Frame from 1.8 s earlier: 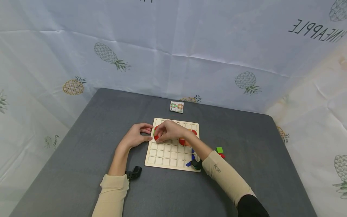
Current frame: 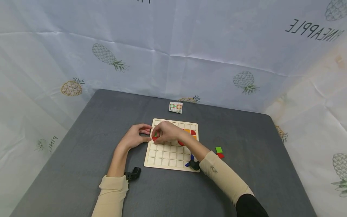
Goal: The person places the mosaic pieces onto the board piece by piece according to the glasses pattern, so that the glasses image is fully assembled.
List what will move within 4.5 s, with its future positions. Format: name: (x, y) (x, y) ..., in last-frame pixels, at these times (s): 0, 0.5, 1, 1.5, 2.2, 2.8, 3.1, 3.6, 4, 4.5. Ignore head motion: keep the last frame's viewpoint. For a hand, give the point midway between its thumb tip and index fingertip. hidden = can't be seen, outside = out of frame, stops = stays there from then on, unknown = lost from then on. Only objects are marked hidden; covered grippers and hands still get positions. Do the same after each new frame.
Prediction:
green square tile: (219, 149) (219, 149) hidden hidden (219, 149) (218, 148) (212, 144) (192, 138) (174, 137) (163, 140)
right hand: (152, 141) (163, 139) (184, 143) (211, 148) (222, 151) (222, 151) (215, 148) (193, 141) (175, 139) (163, 143)

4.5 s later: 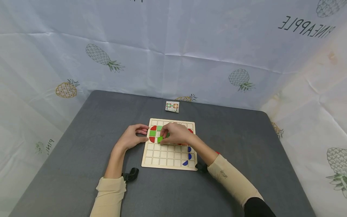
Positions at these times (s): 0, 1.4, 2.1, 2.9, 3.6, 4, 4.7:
red quarter-circle tile: hidden hidden (216, 153) (218, 154) (206, 146) (198, 144) (181, 140)
right hand: (160, 142) (180, 145) (214, 155) (217, 157) (206, 150) (196, 147) (180, 142)

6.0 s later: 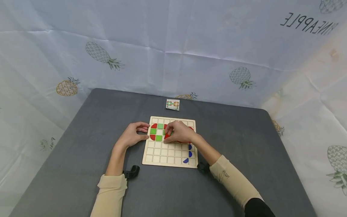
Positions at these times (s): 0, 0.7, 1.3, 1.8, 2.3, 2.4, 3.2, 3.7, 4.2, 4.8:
blue semicircle tile: (208, 151) (208, 151) (208, 151) (208, 151) (208, 151) (208, 151) (208, 151) (208, 148) (209, 145) (195, 138)
right hand: (164, 140) (165, 142) (164, 137) (167, 129) (173, 127) (177, 126) (206, 149) (208, 150) (210, 149) (196, 141)

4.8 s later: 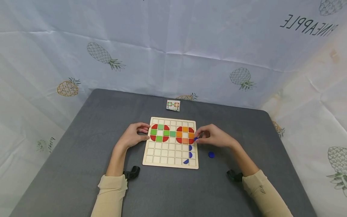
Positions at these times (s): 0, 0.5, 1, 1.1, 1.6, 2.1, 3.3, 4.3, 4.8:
blue semicircle tile: (196, 139) (171, 138) (154, 144) stops
blue semicircle tile: (211, 154) (211, 154) (211, 154) (211, 154) (211, 154) (211, 154) (211, 154) (210, 149) (204, 147)
right hand: (196, 142) (170, 141) (153, 146) (152, 147) (151, 145) (152, 145) (205, 152) (211, 151) (205, 149)

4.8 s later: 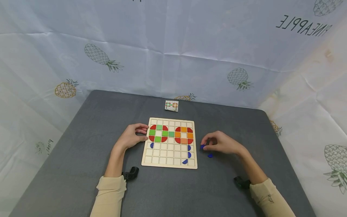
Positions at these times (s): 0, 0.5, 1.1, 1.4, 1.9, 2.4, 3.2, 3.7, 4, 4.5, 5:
blue semicircle tile: (203, 147) (181, 147) (152, 151) stops
blue semicircle tile: (210, 156) (210, 156) (210, 156) (210, 156) (210, 156) (210, 156) (210, 156) (210, 155) (210, 155) (205, 151) (181, 152)
right hand: (203, 149) (180, 150) (151, 153) (148, 154) (150, 152) (163, 152) (208, 156) (213, 159) (212, 158) (206, 154) (182, 156)

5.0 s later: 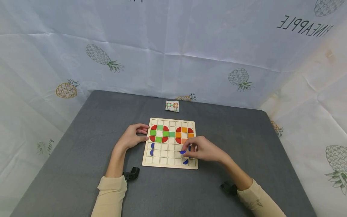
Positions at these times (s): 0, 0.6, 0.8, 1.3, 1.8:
blue semicircle tile: (182, 152) (160, 157) (158, 158) (155, 159) (155, 159)
right hand: (183, 156) (160, 161) (158, 163) (154, 163) (154, 163)

